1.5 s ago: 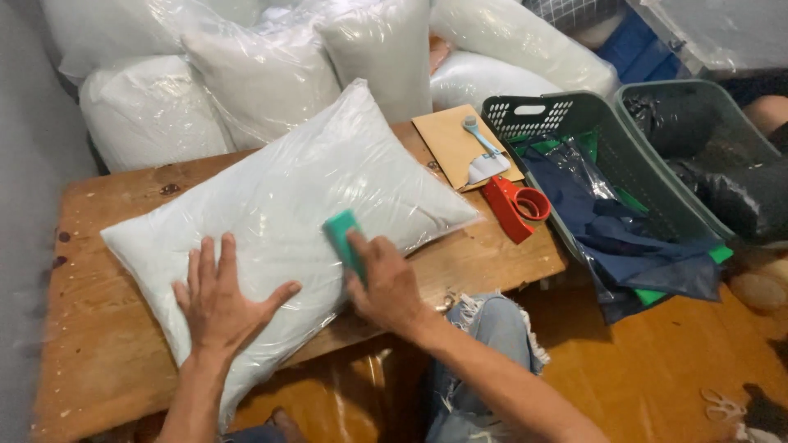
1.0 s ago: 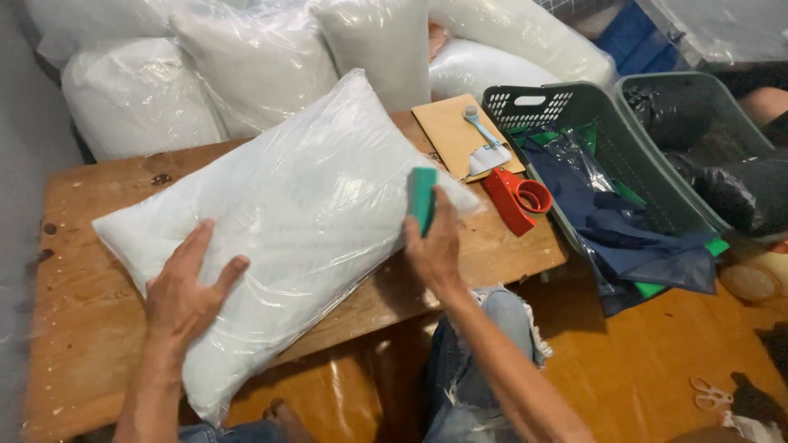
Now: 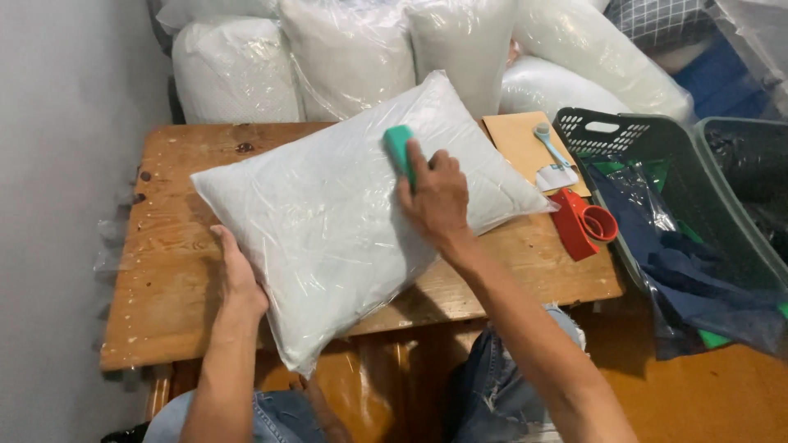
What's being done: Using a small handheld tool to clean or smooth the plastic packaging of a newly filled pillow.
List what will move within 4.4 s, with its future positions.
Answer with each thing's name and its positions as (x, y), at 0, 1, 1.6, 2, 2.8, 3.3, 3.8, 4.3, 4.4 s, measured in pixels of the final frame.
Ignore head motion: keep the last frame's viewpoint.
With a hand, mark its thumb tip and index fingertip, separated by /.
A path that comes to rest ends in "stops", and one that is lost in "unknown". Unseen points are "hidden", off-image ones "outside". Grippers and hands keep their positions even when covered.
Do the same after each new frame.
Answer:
white pillow in clear plastic: (357, 212) (360, 207) (355, 200) (361, 200) (360, 205) (360, 200) (372, 184) stops
teal smoothing block: (401, 153) (302, 148) (211, 207) (288, 265) (478, 210) (459, 216) (449, 174) (434, 252) (458, 239)
left hand: (222, 207)/(237, 232) (233, 214)/(241, 220) (139, 229)/(221, 225) (222, 198)/(249, 199) (256, 212)/(246, 233) (295, 245)/(262, 263) (285, 258)/(277, 283) (303, 272)/(277, 284) (303, 271)/(278, 283)
right hand: (396, 192)/(397, 153) (320, 180)/(306, 155) (240, 215)/(214, 202) (330, 280)/(296, 251) (460, 234)/(486, 219) (444, 239)/(461, 223) (446, 204)/(460, 178) (433, 275)/(449, 252) (452, 259)/(473, 241)

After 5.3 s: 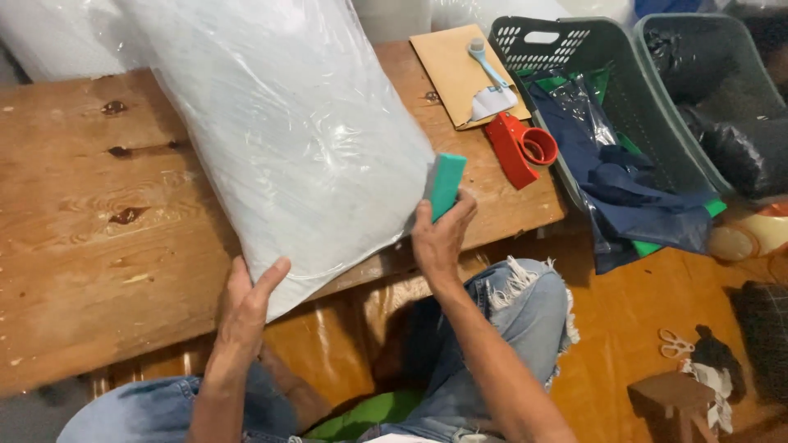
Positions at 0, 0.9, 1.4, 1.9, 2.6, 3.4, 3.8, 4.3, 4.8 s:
white pillow in clear plastic: (289, 129) (288, 126) (285, 127) (287, 134) (262, 162) (230, 161) (254, 149) (245, 160) (247, 166)
teal smoothing block: (445, 185) (334, 223) (210, 231) (394, 94) (376, 258) (392, 68) (135, 201) (348, 13) (355, 186)
left hand: (280, 258)/(260, 256) (255, 257)/(226, 234) (270, 261)/(253, 240) (265, 257)/(241, 232) (286, 229)/(206, 192) (289, 253)/(196, 182) (330, 277)/(253, 244) (329, 271)/(235, 230) (303, 239)/(200, 195)
right hand: (417, 207)/(444, 196) (350, 245)/(360, 204) (242, 218)/(210, 202) (396, 110)/(403, 101) (383, 286)/(369, 232) (400, 89)/(409, 51) (183, 196)/(138, 184) (364, 29)/(368, 37) (359, 215)/(367, 178)

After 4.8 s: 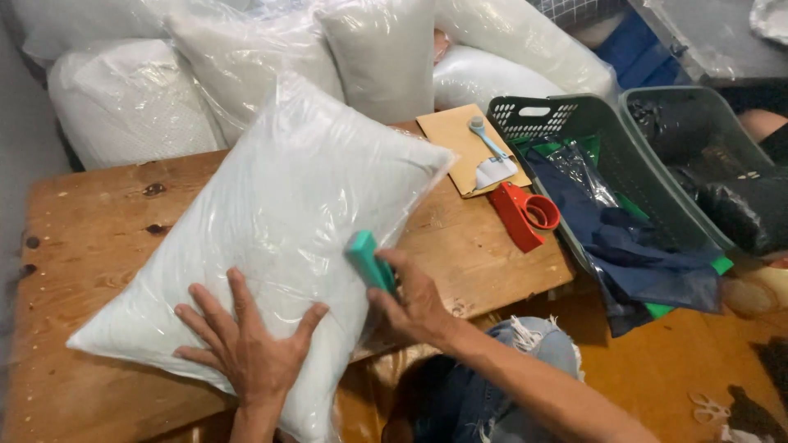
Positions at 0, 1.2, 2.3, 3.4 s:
white pillow in clear plastic: (273, 246) (302, 215) (304, 232) (281, 230)
teal smoothing block: (371, 262) (459, 157) (452, 170) (452, 170)
left hand: (322, 312)/(230, 274) (391, 337)/(326, 262) (340, 319)/(291, 282) (183, 292)/(150, 303)
right hand: (375, 289)/(381, 253) (452, 170)/(465, 160) (384, 199)/(408, 173) (351, 233)/(371, 171)

